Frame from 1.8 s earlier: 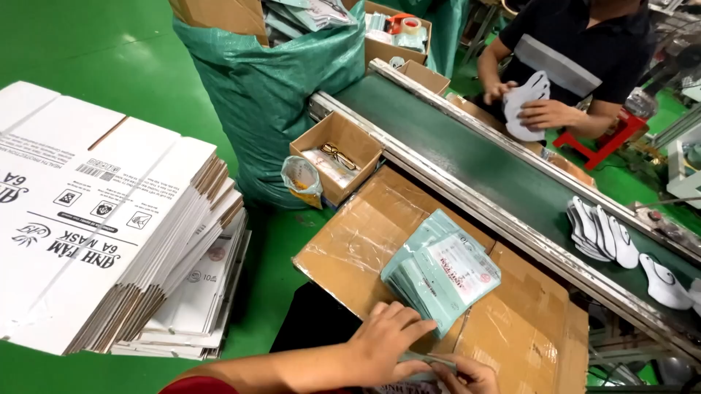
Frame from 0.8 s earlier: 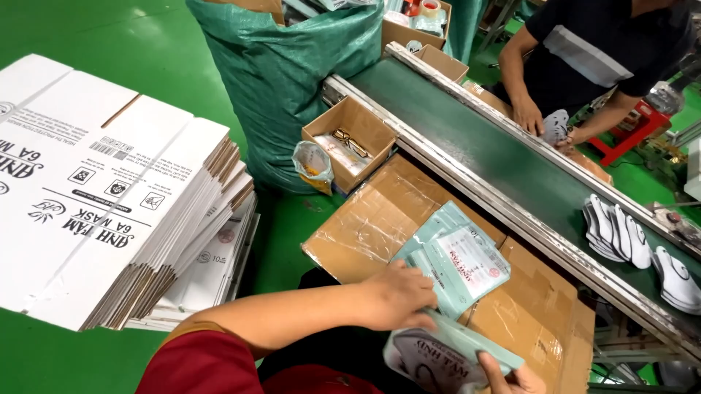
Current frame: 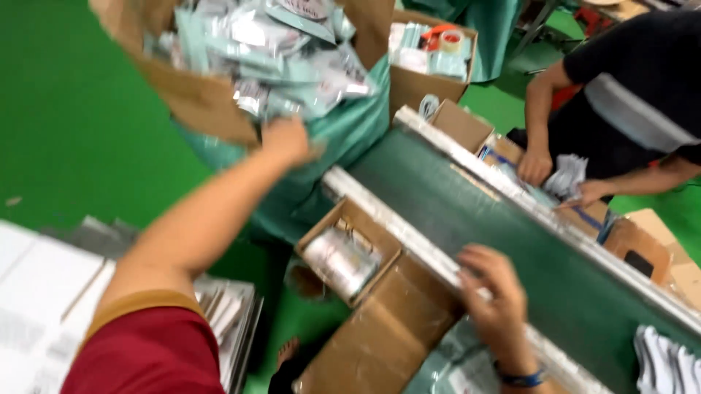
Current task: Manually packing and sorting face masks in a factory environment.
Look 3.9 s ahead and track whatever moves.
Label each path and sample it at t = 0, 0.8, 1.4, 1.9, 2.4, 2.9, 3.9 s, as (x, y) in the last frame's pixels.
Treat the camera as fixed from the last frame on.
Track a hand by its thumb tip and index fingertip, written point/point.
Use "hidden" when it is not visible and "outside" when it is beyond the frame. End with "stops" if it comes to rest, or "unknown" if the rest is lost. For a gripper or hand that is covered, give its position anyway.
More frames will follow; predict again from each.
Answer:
green sack with cardboard liner: (279, 115) (284, 103) (306, 96) (244, 94) (333, 97) (332, 101) (239, 291)
bunch of filled mask pouches: hidden hidden (413, 93) (385, 136) (454, 151) hidden hidden
left hand: (321, 147)/(290, 115) (162, 65)/(176, 73) (161, 42)/(172, 53) (145, 57)/(154, 57) (213, 70)/(218, 82) (241, 108)/(242, 114) (211, 190)/(216, 200)
right hand: (465, 273)/(466, 270) (313, 197)/(323, 178) (323, 190)/(320, 181) (339, 170)/(362, 136) (452, 168)/(449, 171) (312, 132)/(301, 100) (426, 297)/(423, 291)

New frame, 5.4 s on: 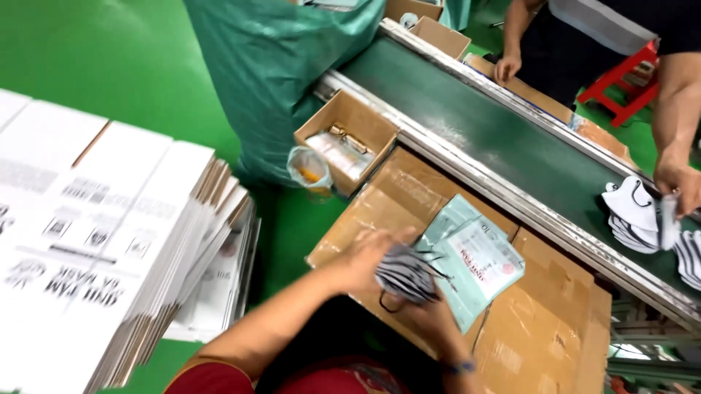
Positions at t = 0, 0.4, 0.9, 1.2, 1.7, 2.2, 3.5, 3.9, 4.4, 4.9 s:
stack of white face masks: (407, 274) (383, 286) (374, 276) (372, 287) (429, 326) (440, 309) (472, 284) (477, 310) (483, 345) (489, 382)
teal plastic mask pouch: (476, 266) (476, 266) (476, 266) (476, 266) (476, 266) (479, 253) (485, 294) (416, 336) (456, 344) (491, 365)
left hand: (389, 280)/(408, 226) (374, 286)/(386, 254) (357, 293)/(364, 258) (348, 281)/(363, 261) (384, 339)/(400, 309) (437, 303)/(445, 273) (445, 283)/(448, 277) (432, 332)/(437, 333) (457, 345)/(461, 326) (465, 352)/(450, 337)
right hand: (397, 298)/(402, 277) (386, 291)/(399, 282) (367, 302)/(376, 278) (368, 305)/(376, 271) (401, 328)/(394, 308) (456, 277)/(458, 279) (435, 300)/(447, 276) (450, 348)/(453, 329) (461, 342)/(460, 337) (528, 373)/(529, 369)

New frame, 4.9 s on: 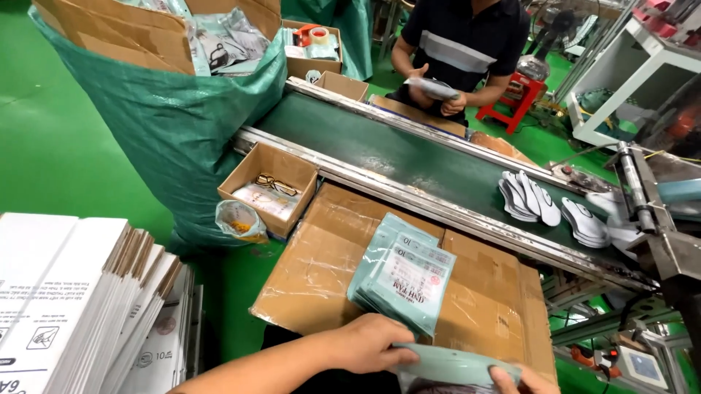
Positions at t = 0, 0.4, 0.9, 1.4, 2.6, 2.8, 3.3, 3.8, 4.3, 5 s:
stack of white face masks: (449, 389) (447, 390) (422, 300) hidden hidden hidden hidden hidden hidden hidden
teal plastic mask pouch: (455, 372) (458, 382) (422, 289) hidden hidden hidden hidden hidden hidden hidden
stack of white face masks: (529, 198) (529, 198) (529, 198) (529, 198) (402, 221) (361, 271) (328, 311) (325, 312) (332, 327) (379, 333)
left hand: (416, 365)/(400, 354) (431, 379)/(422, 362) (367, 258)/(367, 255) (332, 235)/(336, 240) (396, 250)/(397, 222) (351, 296)/(347, 244) (322, 328)/(322, 284) (325, 331)/(325, 290) (326, 344)/(329, 304) (365, 364)/(371, 319)
right hand: (495, 370)/(495, 365) (494, 376)/(494, 369) (537, 347)/(532, 351) (531, 221)/(549, 217) (426, 255)/(433, 235) (371, 313)/(366, 284) (333, 338)/(337, 296) (341, 344)/(339, 308) (340, 339)/(338, 304) (363, 368)/(361, 342)

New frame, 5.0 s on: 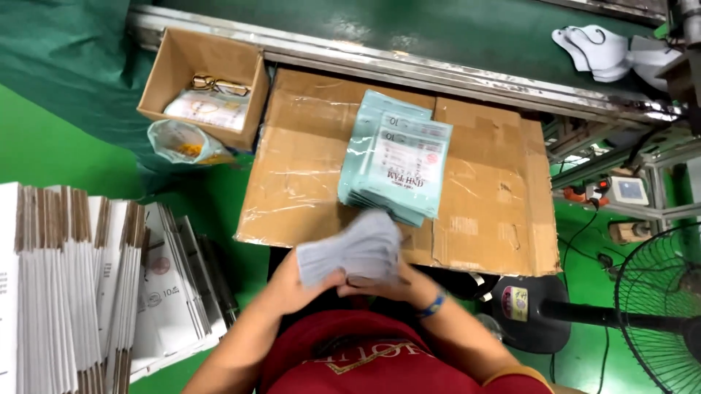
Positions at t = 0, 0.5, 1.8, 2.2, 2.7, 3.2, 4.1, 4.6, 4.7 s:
stack of white face masks: (350, 254) (385, 255) (391, 202) (409, 248) (401, 308) (403, 303) hidden hidden hidden
teal plastic mask pouch: (407, 164) (407, 164) (426, 200) (395, 255) (400, 300) (403, 294) hidden hidden hidden
stack of white face masks: (592, 50) (592, 50) (592, 50) (592, 50) (592, 50) (592, 50) (525, 45) (441, 25) (445, 20)
left hand: (340, 281)/(344, 230) (381, 261)/(378, 231) (375, 197)/(376, 188) (381, 251)/(399, 246) (394, 277)/(387, 241) (391, 276)/(378, 273) (306, 77)/(304, 69) (447, 43)/(406, 37) (446, 43)/(415, 16)
right hand: (343, 275)/(338, 250) (400, 211)/(404, 209) (377, 220)/(380, 188) (369, 288)/(359, 269) (408, 261)/(401, 256) (423, 264)/(419, 260) (534, 61)/(561, 61) (434, 62)/(448, 45) (437, 61)/(446, 46)

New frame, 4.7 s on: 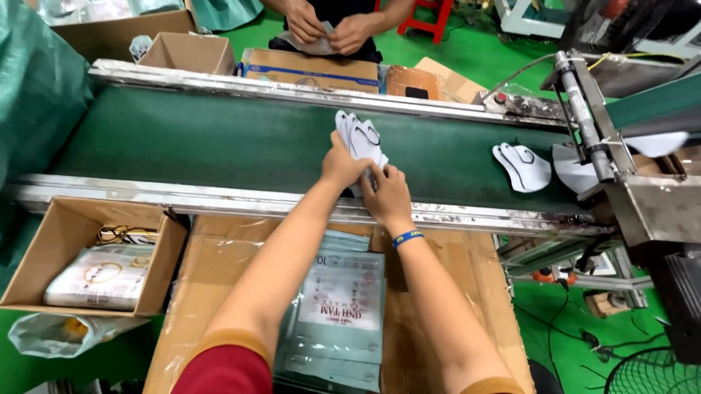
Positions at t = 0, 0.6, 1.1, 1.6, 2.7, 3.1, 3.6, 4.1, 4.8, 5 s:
stack of white face masks: (360, 144) (261, 356) outside outside outside outside outside outside (344, 343) outside
teal plastic mask pouch: (342, 305) (342, 305) (342, 305) (342, 305) (350, 288) (354, 283) (342, 286) (345, 290) (380, 342) (325, 387)
left hand: (371, 158)/(337, 137) (280, 354)/(225, 272) outside/(219, 355) outside/(209, 367) outside/(263, 365) (377, 388)/(374, 346) (377, 385)/(366, 343) (376, 373)/(367, 334) (338, 313)/(340, 304) (329, 361)/(340, 343)
right hand: (363, 180)/(370, 163) (322, 366)/(300, 320) outside outside/(269, 374) (380, 313)/(368, 302) (369, 312)/(369, 302) (368, 301)/(363, 293) (358, 300)/(348, 283) (324, 354)/(327, 309) outside

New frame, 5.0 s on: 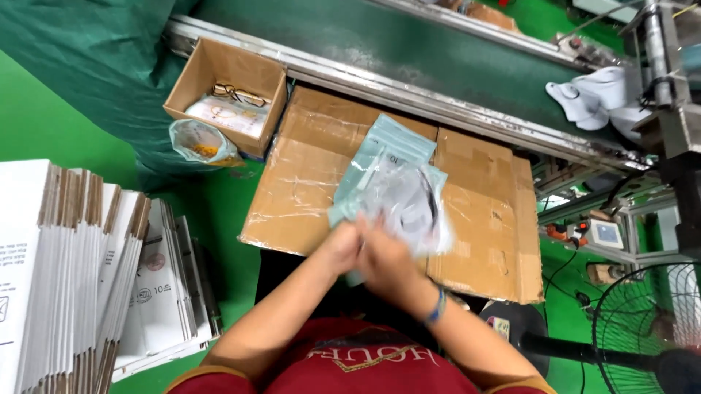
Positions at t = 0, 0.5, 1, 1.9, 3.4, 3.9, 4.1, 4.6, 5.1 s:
stack of white face masks: (405, 210) (401, 301) (401, 293) hidden hidden hidden hidden hidden hidden
teal plastic mask pouch: (396, 208) (404, 287) (401, 285) hidden hidden hidden hidden hidden hidden
stack of white face masks: hidden (590, 98) (590, 98) (590, 98) (590, 98) (590, 98) (590, 98) (461, 49) (464, 53)
left hand: (374, 224)/(384, 216) (390, 263)/(389, 250) (399, 262)/(382, 257) (326, 144)/(330, 131) (303, 208)/(295, 190) unknown
right hand: (365, 249)/(357, 217) (405, 266)/(400, 259) (433, 262)/(432, 257) (438, 224)/(447, 217) (417, 239)/(430, 228) (434, 227)/(446, 214) (502, 146)/(525, 135) (434, 94)/(441, 89) (446, 97)/(451, 88)

